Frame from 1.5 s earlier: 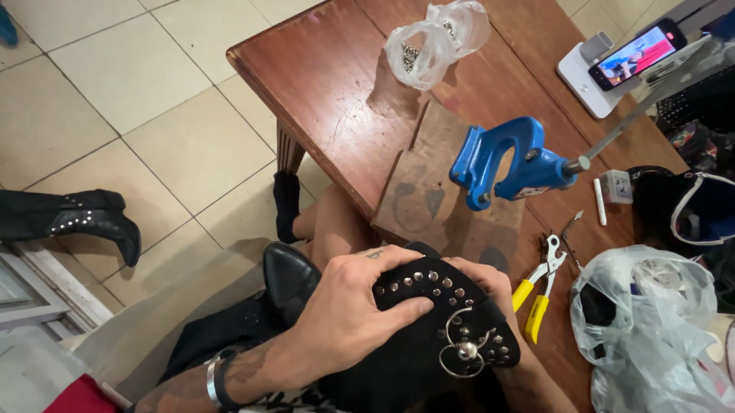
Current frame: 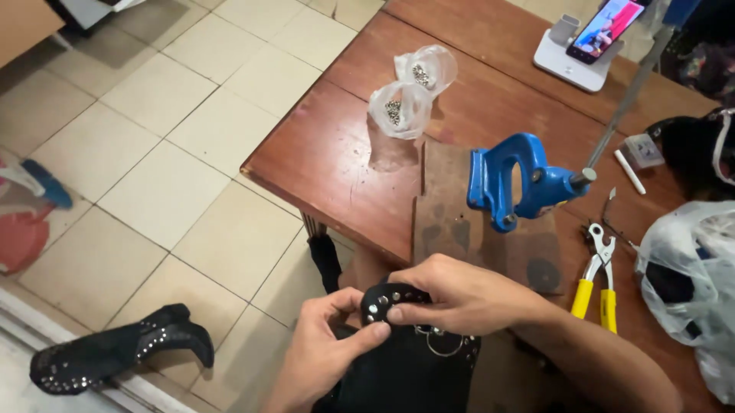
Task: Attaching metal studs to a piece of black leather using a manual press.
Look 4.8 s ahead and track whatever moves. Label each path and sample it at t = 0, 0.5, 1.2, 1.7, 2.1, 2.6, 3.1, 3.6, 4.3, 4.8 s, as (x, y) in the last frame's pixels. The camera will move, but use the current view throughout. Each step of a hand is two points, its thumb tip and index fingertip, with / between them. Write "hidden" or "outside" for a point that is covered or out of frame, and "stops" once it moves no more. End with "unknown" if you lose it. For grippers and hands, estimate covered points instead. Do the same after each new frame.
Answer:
black studded leather boot with metal rings: (402, 367) (381, 304) (377, 285) (406, 311) (451, 364) (467, 383) (476, 386) (488, 342) (491, 281) (487, 279)
left hand: (386, 330)/(383, 317) (342, 295)/(346, 281) (334, 289)/(337, 271) (375, 277)/(375, 271) (443, 325)/(433, 306) (468, 343)/(460, 328) (475, 351)/(473, 337) (521, 268)/(525, 260) (511, 197)/(508, 173) (516, 207)/(517, 183)
right hand: (395, 320)/(390, 312) (440, 73)/(440, 68) (432, 62)/(427, 66) (433, 195)/(430, 180) (453, 334)/(463, 319) (471, 345)/(480, 329) (478, 353)/(487, 337) (537, 260)/(534, 256) (521, 206)/(515, 206) (519, 199)/(513, 190)

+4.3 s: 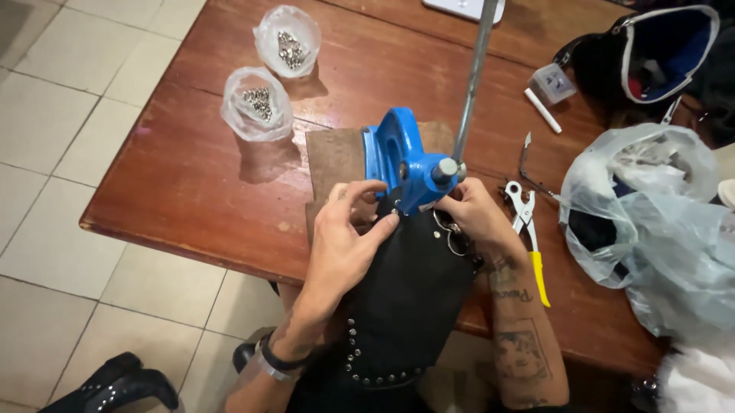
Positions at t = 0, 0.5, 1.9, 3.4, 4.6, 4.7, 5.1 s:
black studded leather boot with metal rings: (402, 310) (392, 314) (373, 321) (383, 340) outside outside outside
metal press lever with blue grip: (478, 69) (478, 69) hidden (440, 82) stops
left hand: (395, 217)/(384, 188) (400, 229)/(394, 201) (386, 232)/(379, 201) (380, 258)/(368, 215) (240, 397)/(240, 373) (241, 393)/(242, 371) (239, 399)/(235, 366)
right hand: (428, 201)/(423, 202) (419, 200)/(412, 190) unknown

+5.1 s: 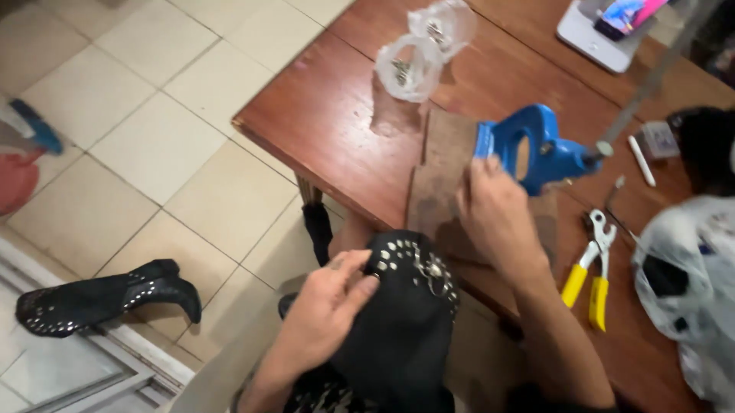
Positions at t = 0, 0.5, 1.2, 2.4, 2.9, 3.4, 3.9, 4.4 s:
black studded leather boot with metal rings: (396, 333) (406, 328) (411, 336) (485, 391) (472, 370) (467, 380) (447, 386) (463, 385)
left hand: (376, 283)/(374, 259) (367, 274)/(379, 259) (376, 281)/(385, 264) (479, 332)/(477, 300) (481, 337)/(479, 302) (478, 346)/(478, 314) (465, 343)/(458, 284) outside
right hand: (461, 182)/(472, 170) (511, 236)/(523, 229) (483, 229)/(482, 221) (474, 383)/(465, 382) unknown

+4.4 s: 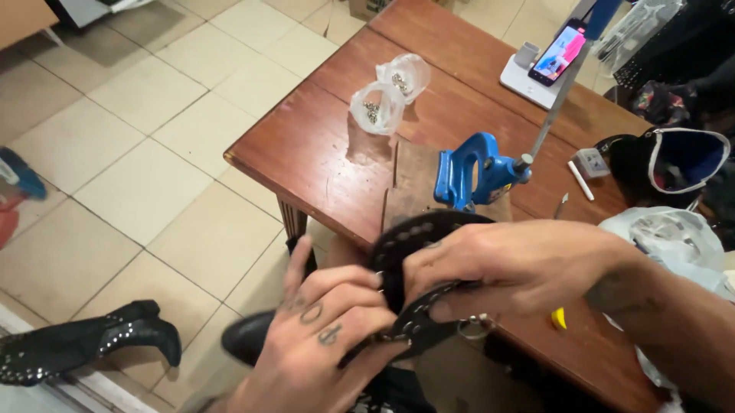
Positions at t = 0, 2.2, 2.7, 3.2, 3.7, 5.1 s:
black studded leather boot with metal rings: (413, 315) (346, 289) (394, 315) (439, 353) (448, 354) (459, 268)
left hand: (408, 359)/(395, 343) (308, 281)/(304, 261) (386, 306)/(367, 301) (457, 372)/(449, 358) (469, 376)/(464, 362) (460, 208)/(451, 208)
right hand: (437, 323)/(420, 318) (385, 67)/(388, 62) (416, 332)/(427, 321) (465, 368)/(472, 368) (470, 358)/(479, 353) (477, 196)/(469, 189)

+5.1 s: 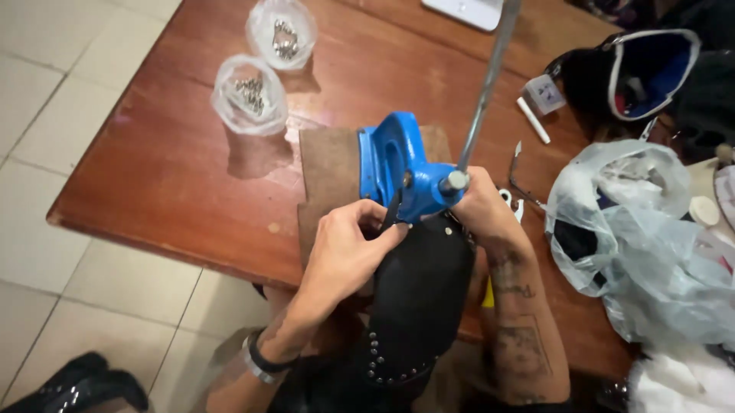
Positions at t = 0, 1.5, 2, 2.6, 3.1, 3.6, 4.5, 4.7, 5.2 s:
black studded leather boot with metal rings: (416, 304) (398, 305) (402, 299) (407, 303) (414, 354) outside outside outside outside
metal press lever with blue grip: (489, 75) hidden hidden (481, 99) stops
left hand: (402, 227)/(393, 222) (396, 225)/(390, 195) (399, 222)/(394, 194) (399, 221)/(376, 179) (393, 280)/(370, 263) outside outside outside outside

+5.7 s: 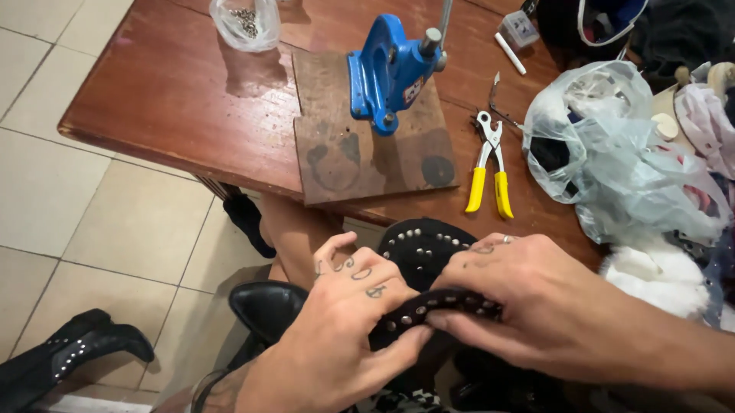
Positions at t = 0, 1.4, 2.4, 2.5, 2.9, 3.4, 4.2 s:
black studded leather boot with metal rings: (427, 321) (411, 293) (332, 286) (325, 290) (292, 263) (298, 255) (412, 297)
left hand: (421, 332)/(412, 310) (398, 283)/(391, 268) (288, 241)/(290, 231) (278, 265)/(274, 240) (252, 289)/(254, 262) (263, 291)/(255, 254) (380, 278)/(380, 251)
right hand: (440, 327)/(423, 293) (425, 270)/(420, 255) (408, 188)/(412, 152) (369, 162)/(372, 130) outside outside (476, 256)/(466, 255)

